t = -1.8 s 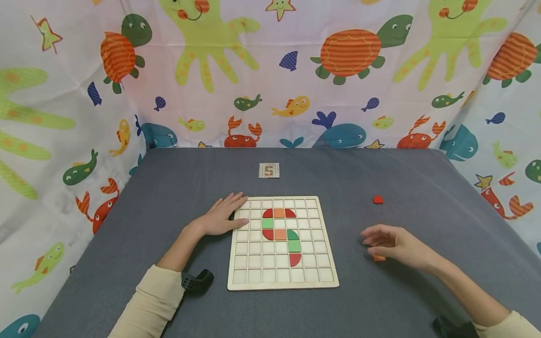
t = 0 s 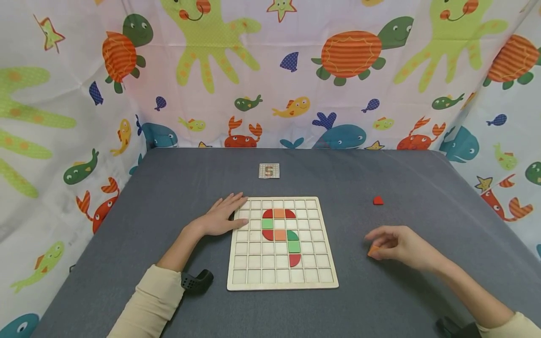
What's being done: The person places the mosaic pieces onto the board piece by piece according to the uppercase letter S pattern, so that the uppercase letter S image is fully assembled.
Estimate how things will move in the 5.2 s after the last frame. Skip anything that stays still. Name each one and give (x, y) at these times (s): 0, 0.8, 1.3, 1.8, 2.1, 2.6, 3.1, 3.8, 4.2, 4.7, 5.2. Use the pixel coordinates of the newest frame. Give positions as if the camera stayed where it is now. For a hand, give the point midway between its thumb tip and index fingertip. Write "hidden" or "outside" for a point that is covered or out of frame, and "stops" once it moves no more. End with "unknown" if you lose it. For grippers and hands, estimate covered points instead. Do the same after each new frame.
orange square tile: (373, 251) (354, 243) (339, 243) (323, 245) (315, 245) (303, 246) (291, 249) (281, 259) stops
right hand: (370, 247) (353, 241) (336, 239) (321, 240) (312, 240) (299, 240) (286, 244) (277, 252) stops

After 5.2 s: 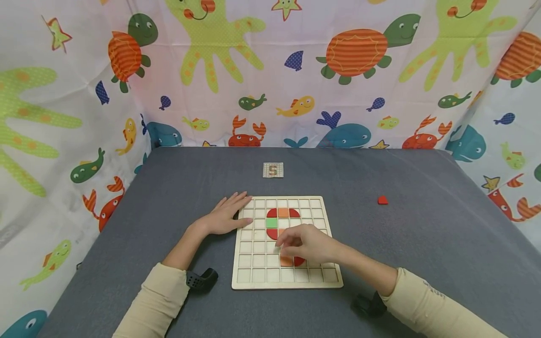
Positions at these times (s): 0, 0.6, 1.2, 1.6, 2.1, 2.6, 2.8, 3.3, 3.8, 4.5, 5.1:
right hand: (281, 251) (286, 246) (290, 247) (295, 237) (313, 217) (337, 202) (345, 200) (362, 196) (375, 192) (387, 189) (394, 186)

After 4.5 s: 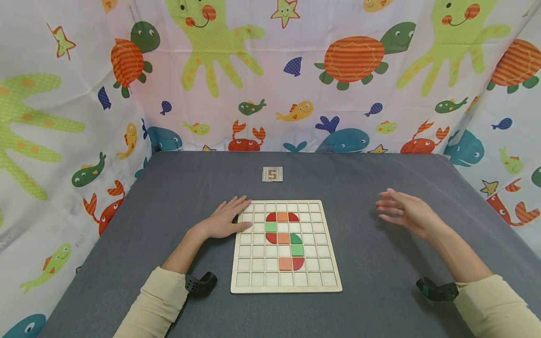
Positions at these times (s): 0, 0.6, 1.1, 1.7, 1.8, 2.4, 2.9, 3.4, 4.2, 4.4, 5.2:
red quarter-circle tile: (381, 203) (381, 203) (381, 203) (380, 204) (379, 204) (377, 204) (377, 202) (375, 200) (353, 203) (346, 204) (323, 216)
right hand: (385, 193) (392, 189) (388, 189) (386, 193) (385, 194) (375, 199) (374, 202) (373, 201) (353, 204) (346, 206) (323, 214)

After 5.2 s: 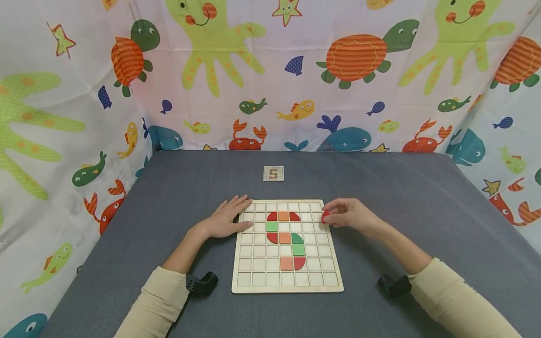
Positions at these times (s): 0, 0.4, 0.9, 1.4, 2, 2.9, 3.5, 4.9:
red quarter-circle tile: (325, 216) (313, 224) (298, 234) (287, 241) (276, 248) (272, 257) (273, 263) (273, 264)
right hand: (324, 214) (312, 221) (296, 231) (286, 239) (275, 246) (270, 254) (270, 256) (260, 245)

